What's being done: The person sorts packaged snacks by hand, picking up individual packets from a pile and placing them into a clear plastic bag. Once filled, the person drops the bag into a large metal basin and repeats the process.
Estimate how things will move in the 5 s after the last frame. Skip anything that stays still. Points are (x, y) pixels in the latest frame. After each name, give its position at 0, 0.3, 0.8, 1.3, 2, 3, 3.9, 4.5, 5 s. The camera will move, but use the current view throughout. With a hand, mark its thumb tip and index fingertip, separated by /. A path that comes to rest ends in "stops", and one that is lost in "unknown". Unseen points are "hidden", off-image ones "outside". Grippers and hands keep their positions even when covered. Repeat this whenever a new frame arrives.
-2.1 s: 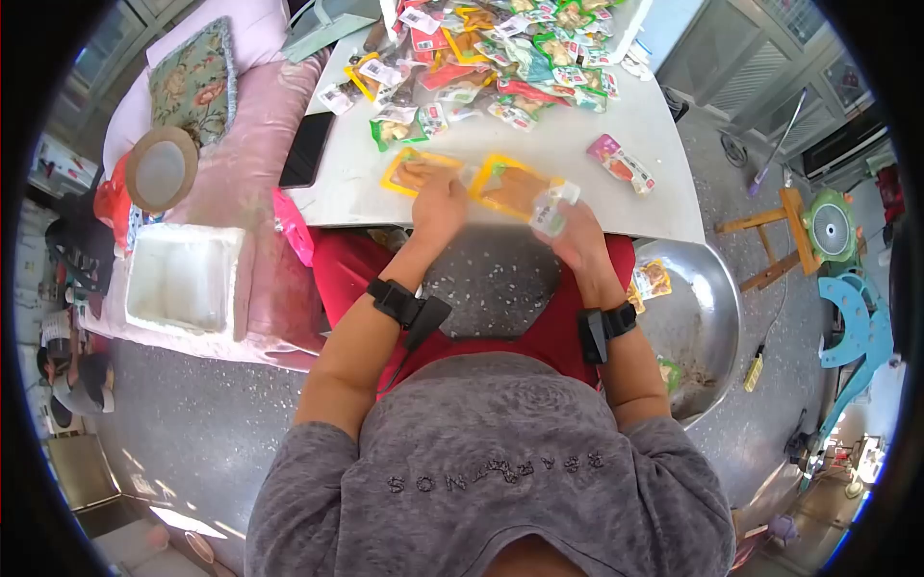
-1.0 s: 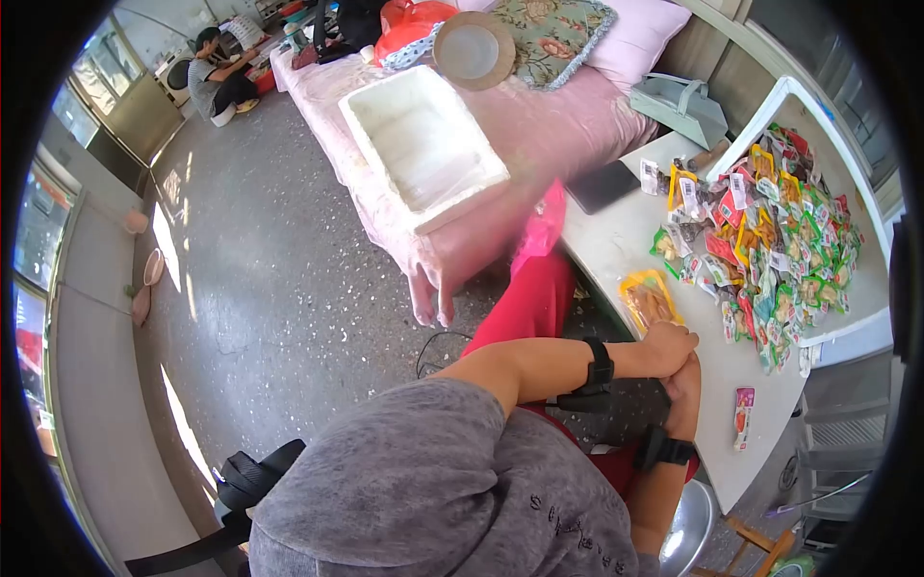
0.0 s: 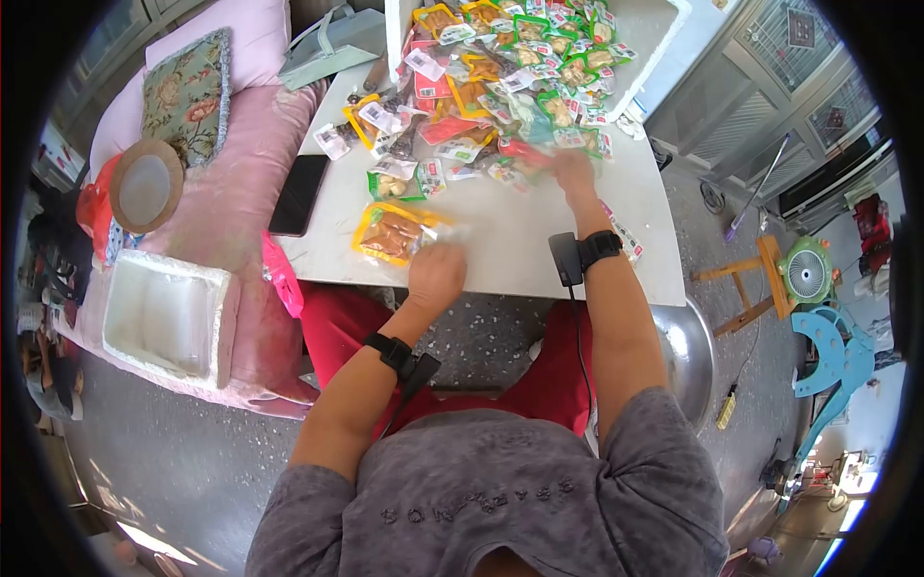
clear zip bag: (404, 235) (406, 235) (403, 234) (398, 236) (403, 236) (406, 238) (407, 238) (413, 249) (428, 259)
yellow snack packet: (399, 225) (400, 224) (396, 223) (391, 228) (396, 228) (399, 228) (398, 228) (406, 241) (401, 248)
yellow snack packet: (394, 238) (395, 237) (392, 236) (391, 237) (396, 238) (394, 238) (395, 239) (401, 251) (397, 257)
yellow snack packet: (471, 94) (471, 94) (471, 94) (452, 80) (459, 114) (507, 251) (516, 273) (524, 268) (443, 267)
left hand: (460, 260)/(457, 262) (458, 259)/(458, 255) (459, 262)/(460, 253) (459, 269)/(454, 258) (461, 268)/(457, 261) (460, 259)/(457, 260) (460, 260)/(458, 259) (470, 255)/(464, 252) (486, 267)/(476, 264)
right hand: (557, 157)/(555, 156) (544, 154)/(545, 151) (514, 125)/(515, 123) (450, 102)/(462, 89) (474, 103)/(485, 102) (520, 223)/(519, 201) (530, 242)/(532, 232) (566, 270)/(564, 267) (494, 278)/(482, 273)

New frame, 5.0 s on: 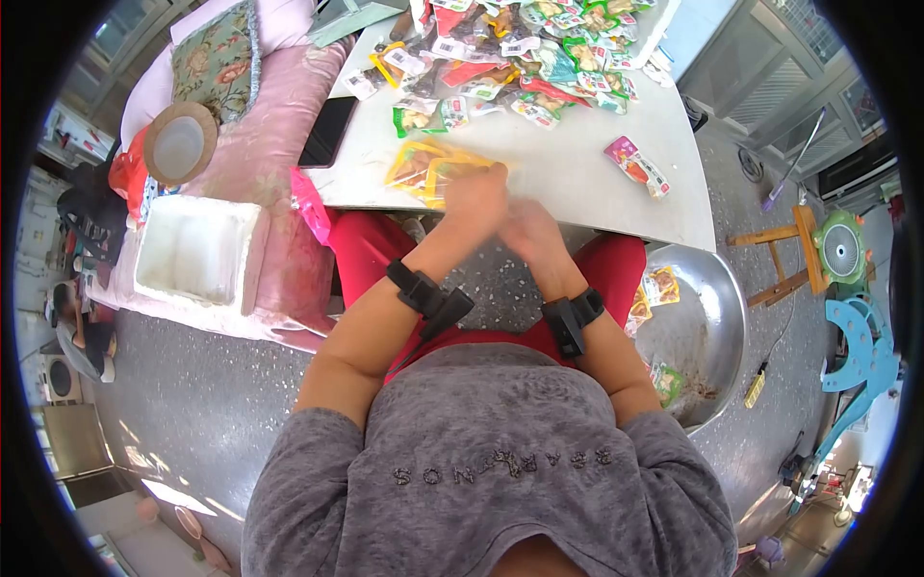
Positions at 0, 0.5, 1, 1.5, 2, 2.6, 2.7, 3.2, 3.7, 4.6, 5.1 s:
clear zip bag: (445, 175) (435, 178) (440, 182) (442, 184) (457, 209) (491, 242) (500, 258) (663, 298) (689, 340) (655, 327) (655, 327)
yellow snack packet: (419, 164) (427, 165) (438, 170) (442, 171) (431, 228) (495, 247) (507, 266) (672, 300) (666, 316) (662, 327) hidden
yellow snack packet: (414, 173) (422, 181) (430, 181) (430, 179) (450, 230) (501, 257) (513, 274) (675, 306) (668, 318) (662, 327) hidden
yellow snack packet: (459, 182) (435, 179) (437, 182) (440, 181) (473, 232) (511, 263) (522, 281) (679, 314) (670, 322) (662, 327) hidden
left hand: (502, 182)/(492, 181) (489, 200)/(487, 197) (460, 253)/(468, 229) (439, 233)/(445, 222) (405, 148)/(412, 147) (470, 198)/(474, 196) (492, 213)/(493, 211) (592, 214)/(598, 208) (516, 213)/(518, 214) (477, 227)/(478, 229) (406, 220)/(406, 219)
right hand: (510, 195)/(499, 191) (465, 216)/(458, 226) (528, 210)/(524, 202) (506, 208)/(499, 189) (530, 173)/(526, 170) (577, 251)/(576, 235) (577, 280)/(577, 252) (710, 305)/(712, 301) (715, 344)/(716, 345) (627, 346)/(625, 346) (627, 257)/(629, 249)

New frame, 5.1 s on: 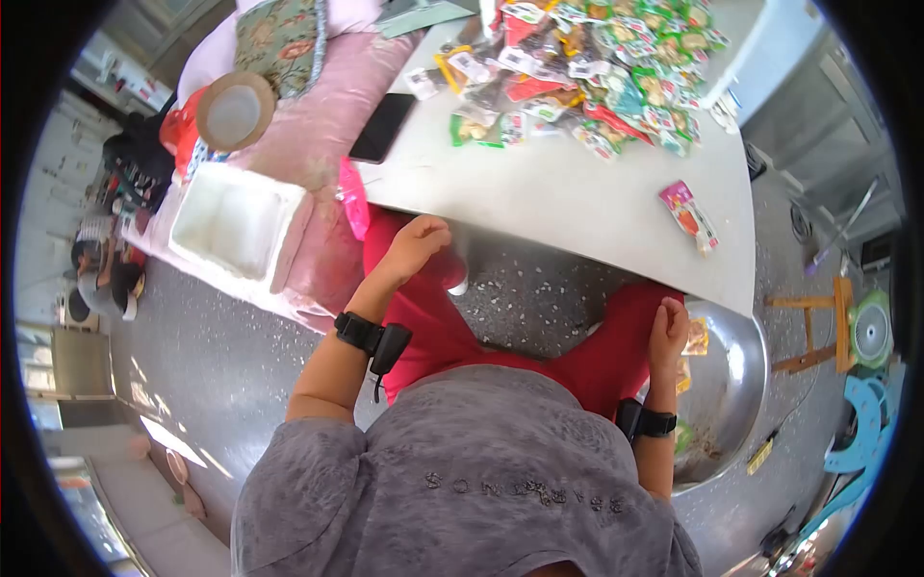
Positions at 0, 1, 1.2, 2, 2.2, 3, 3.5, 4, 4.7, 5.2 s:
clear zip bag: hidden (263, 228) (257, 228) (494, 238) (502, 241) (514, 240) (515, 239) (531, 233) (452, 171) (477, 176)
left hand: (447, 233)/(448, 232) (248, 227)/(245, 229) (232, 227)/(234, 231) (469, 211)/(471, 215) (523, 231)/(523, 235) (547, 260)/(546, 262) (550, 272)/(547, 271) (513, 242)/(512, 236) (462, 191)/(463, 182) (516, 197)/(512, 198)
right hand: (662, 309)/(665, 301) (634, 303)/(637, 294) (633, 303)/(637, 295) (550, 239)/(548, 230) (538, 226)/(532, 223) (558, 240)/(549, 242) (554, 249)/(548, 248) (558, 239)/(552, 238) (494, 183)/(491, 185) (603, 153)/(601, 158)

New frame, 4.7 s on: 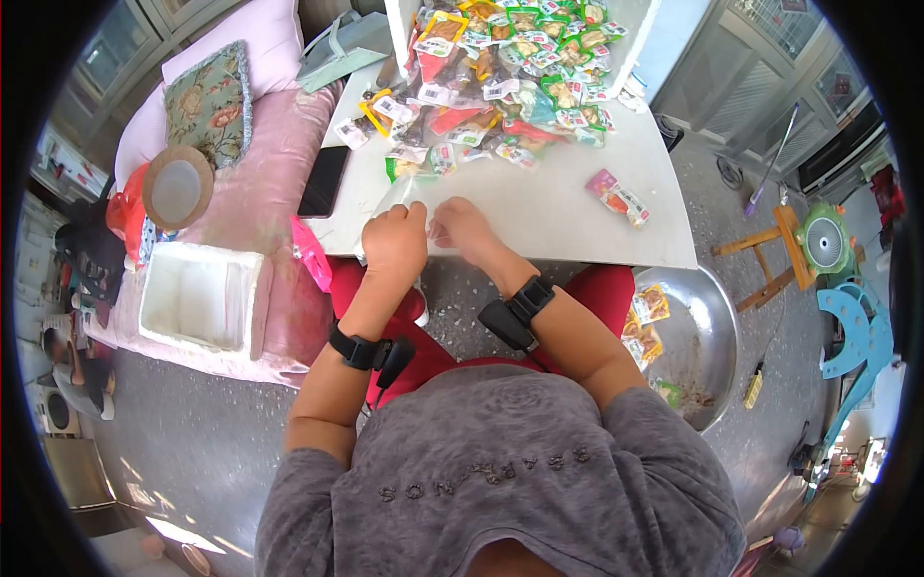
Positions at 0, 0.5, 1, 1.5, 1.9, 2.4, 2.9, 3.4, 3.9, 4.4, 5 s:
clear zip bag: (400, 211) (420, 210) (419, 217) (369, 135) (421, 213) (429, 226) (438, 228) (445, 228) (440, 207) (420, 210) (421, 214)
green snack packet: (515, 153) (515, 153) (541, 172) (564, 206) (548, 215) (534, 221) (527, 232) (472, 225) (435, 203) (419, 204) (419, 205)
left hand: (413, 226)/(413, 218) (458, 221)/(455, 222) (460, 225)/(455, 226) (360, 139)/(356, 142) (462, 227)/(458, 227) (478, 223)/(472, 224) (486, 234)/(480, 234) (492, 229)/(485, 232) (487, 227)/(482, 229) (469, 244)/(465, 245) (466, 252)/(462, 251)
right hand: (438, 213)/(436, 215) (527, 163)/(526, 167) (561, 186)/(563, 184) (594, 206)/(593, 202) (574, 220)/(568, 210) (563, 212)/(556, 205) (549, 216)/(545, 211) (510, 226)/(506, 227) (488, 211)/(485, 210) (461, 168)/(464, 162) (451, 168)/(457, 164)

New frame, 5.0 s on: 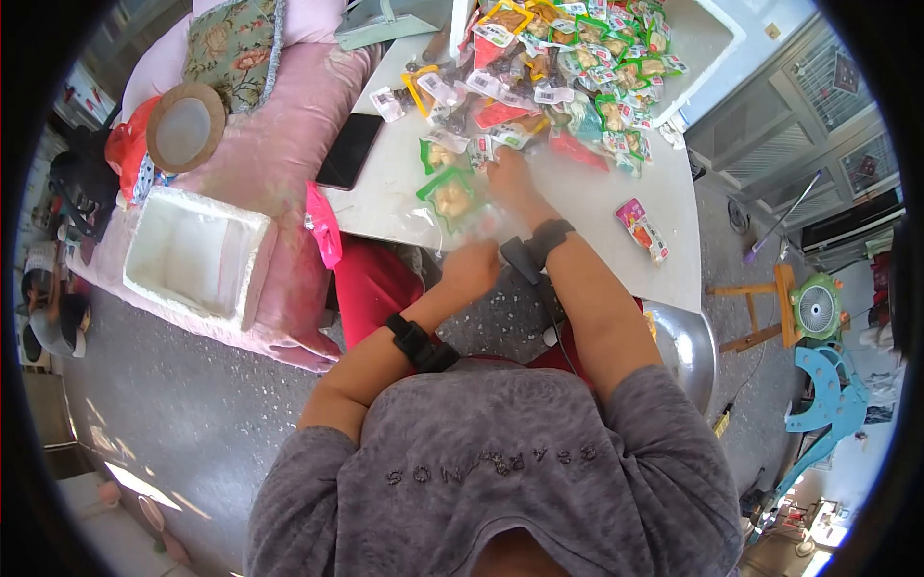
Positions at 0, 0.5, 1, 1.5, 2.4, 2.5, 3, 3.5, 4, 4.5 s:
clear zip bag: (455, 209) (453, 205) (460, 216) (474, 221) (480, 224) (480, 225) (481, 227) (463, 230) (456, 216) (458, 214)
green snack packet: (456, 201) (454, 197) (460, 206) (475, 210) (481, 213) (481, 213) (476, 213) (463, 207) (452, 194) (453, 192)
green snack packet: (453, 154) (445, 155) (564, 195) (585, 252) (557, 255) (551, 253) (495, 244) (458, 239) (441, 226) (444, 222)
left hand: (495, 258)/(490, 256) (497, 261)/(488, 258) (511, 246)/(507, 245) (525, 238)/(521, 238) (536, 237)/(529, 235) (537, 235)/(529, 234) (542, 257)/(531, 254) (520, 253)/(515, 250) (502, 215)/(499, 211) (508, 231)/(504, 232)
right hand: (490, 165)/(497, 163) (466, 165)/(470, 159) (586, 206)/(578, 188) (608, 259)/(596, 239) (566, 266)/(558, 244) (560, 266)/(553, 242) (539, 257)/(530, 260) (494, 256)/(485, 252) (494, 204)/(486, 205) (620, 169)/(619, 165)

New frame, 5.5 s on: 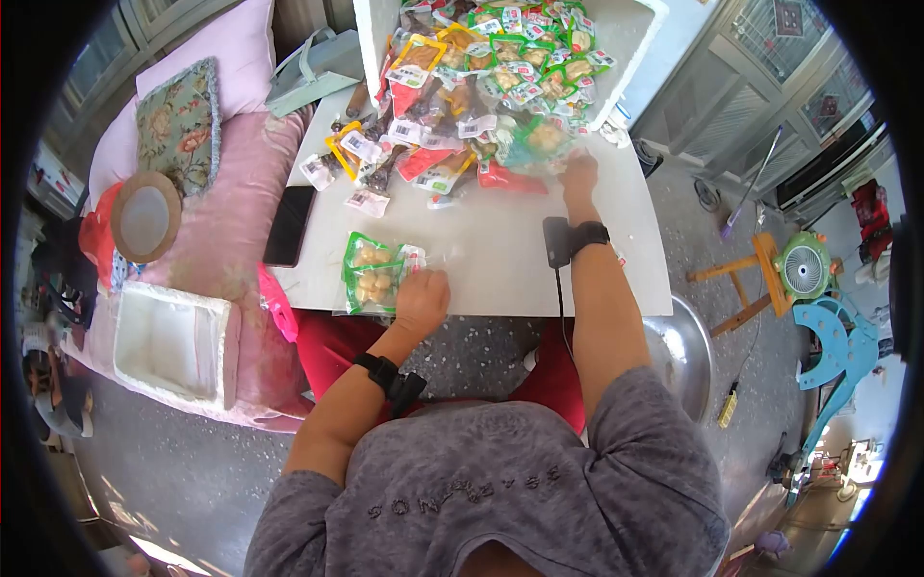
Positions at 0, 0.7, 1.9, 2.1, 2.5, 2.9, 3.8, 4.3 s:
clear zip bag: (387, 276) (388, 283) (395, 291) (399, 292) (390, 285) (384, 283) (413, 269) (407, 270)
green snack packet: (380, 255) (386, 260) (390, 269) (384, 268) (372, 264) (375, 266) (410, 262) (399, 262)
green snack packet: (375, 288) (378, 293) (381, 302) (381, 302) (369, 297) (368, 300) (385, 289) (394, 283)
green snack packet: (549, 143) (516, 287) (433, 318) (429, 298) (409, 289) (391, 282) (418, 278) (408, 284)
left hand: (444, 284)/(440, 285) (448, 280)/(445, 282) (455, 305)/(451, 303) (459, 308)/(453, 303) (450, 301)/(442, 295) (443, 302)/(442, 296) (445, 261)/(446, 252) (435, 235)/(436, 233)
right hand: (572, 150)/(571, 155) (553, 274)/(550, 268) (463, 306)/(455, 312) (459, 289)/(446, 285) (446, 287)/(436, 283) (420, 299)/(414, 297) (434, 335)/(432, 340) (457, 311)/(457, 312)

